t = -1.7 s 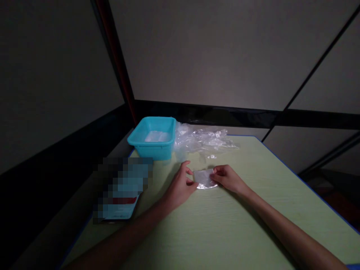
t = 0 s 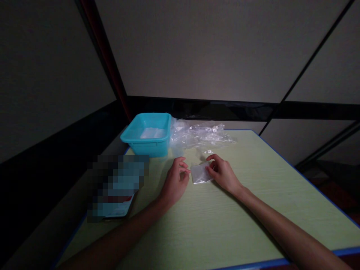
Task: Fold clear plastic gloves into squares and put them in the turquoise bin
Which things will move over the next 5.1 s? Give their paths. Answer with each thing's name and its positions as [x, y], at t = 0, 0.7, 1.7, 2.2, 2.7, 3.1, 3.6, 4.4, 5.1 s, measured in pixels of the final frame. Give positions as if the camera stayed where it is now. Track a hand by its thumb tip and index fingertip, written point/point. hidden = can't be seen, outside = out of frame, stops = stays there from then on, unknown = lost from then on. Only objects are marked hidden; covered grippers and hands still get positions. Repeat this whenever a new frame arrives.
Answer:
folded clear plastic glove: [201, 173] [204, 176] [206, 178] [206, 179] [205, 179] [206, 179] [207, 179] [204, 181] [204, 180]
left hand: [187, 173]/[186, 161] [189, 174]/[189, 161] [190, 177]/[194, 164] [190, 180]/[197, 167] [192, 180]/[198, 168] [203, 191]/[209, 184] [201, 195]/[207, 187] [199, 198]/[207, 187] [195, 198]/[201, 191]
right hand: [208, 168]/[206, 162] [210, 170]/[208, 165] [210, 171]/[207, 162] [212, 172]/[207, 162] [211, 171]/[207, 162] [211, 171]/[207, 163] [213, 171]/[210, 165] [209, 190]/[200, 171] unknown

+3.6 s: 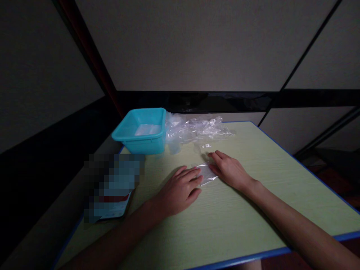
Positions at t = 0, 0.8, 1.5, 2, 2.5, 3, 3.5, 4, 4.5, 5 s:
left hand: [200, 190]/[205, 181] [198, 194]/[206, 182] [194, 194]/[200, 186] [195, 199]/[200, 185] [195, 206]/[201, 190] [198, 206]/[205, 187] [199, 202]/[205, 185] [198, 202]/[205, 185] [199, 203]/[206, 185] [200, 201]/[206, 186]
right hand: [212, 165]/[208, 159] [208, 185]/[198, 166] unknown

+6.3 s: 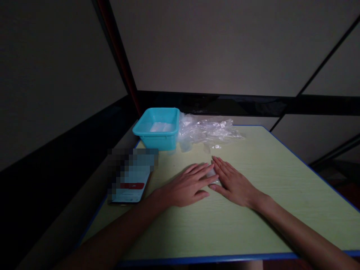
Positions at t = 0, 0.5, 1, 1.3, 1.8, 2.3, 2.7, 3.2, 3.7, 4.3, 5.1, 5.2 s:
right hand: [210, 188]/[210, 163] [213, 187]/[212, 160] [212, 186]/[209, 164] [212, 186]/[209, 164] [211, 186]/[210, 163] [211, 186]/[210, 162] [211, 186]/[210, 162] [211, 185]/[211, 163] [211, 186]/[211, 163] [212, 185]/[213, 158] [225, 180]/[221, 179] [225, 179]/[220, 179]

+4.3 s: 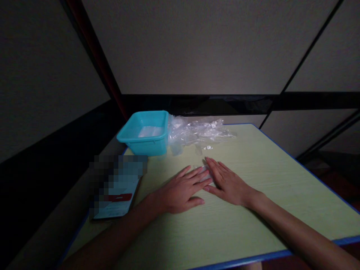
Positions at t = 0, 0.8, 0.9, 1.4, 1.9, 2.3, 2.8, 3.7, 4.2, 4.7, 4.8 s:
folded clear plastic glove: [205, 175] [207, 174] [208, 174] [208, 174] [206, 173] [204, 173] [202, 172] [206, 159] [187, 126] [155, 116] [146, 111]
right hand: [205, 189]/[205, 160] [218, 182]/[214, 181] [218, 182]/[213, 181] [216, 176]/[211, 176] [211, 167]/[213, 172] [205, 175]/[208, 162] [205, 175]/[202, 166] [207, 160]/[205, 152] [187, 124]/[187, 118] [157, 115]/[157, 107] [150, 114]/[150, 104]

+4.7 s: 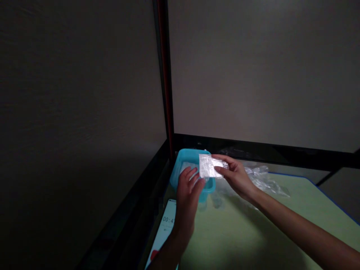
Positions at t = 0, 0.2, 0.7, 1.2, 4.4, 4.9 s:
folded clear plastic glove: [212, 167] [206, 163] [196, 158] hidden [197, 174] [197, 174]
left hand: [202, 180]/[195, 169] [202, 167]/[201, 165] [194, 154]/[191, 152] unknown
right hand: [215, 168]/[213, 157] [210, 167]/[208, 154] [218, 172]/[215, 156] [228, 172]/[224, 158] unknown

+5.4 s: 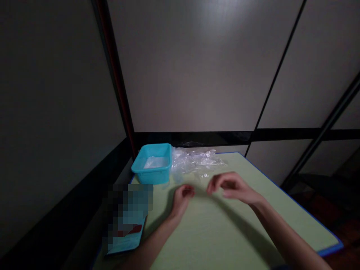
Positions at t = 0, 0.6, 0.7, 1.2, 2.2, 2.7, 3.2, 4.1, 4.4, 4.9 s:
clear plastic glove: hidden [207, 162] [207, 162] [203, 177] [210, 208] [218, 210] [217, 196] [217, 204] [218, 217] [220, 216]
left hand: [193, 195]/[197, 193] [193, 198]/[195, 197] [193, 198]/[195, 197] [197, 200]/[190, 178] [198, 193]/[194, 201] [198, 191]/[192, 200] [189, 186]/[190, 195] [186, 189]/[180, 183] [186, 192]/[182, 184] [189, 197]/[188, 185]
right hand: [207, 179]/[205, 180] [200, 172]/[200, 167] [201, 170]/[200, 166] [206, 183]/[202, 177] [207, 191]/[207, 181] [212, 182]/[215, 187] [220, 170]/[221, 183] [218, 185]/[218, 178] [219, 191]/[216, 181] [222, 184]/[217, 175]

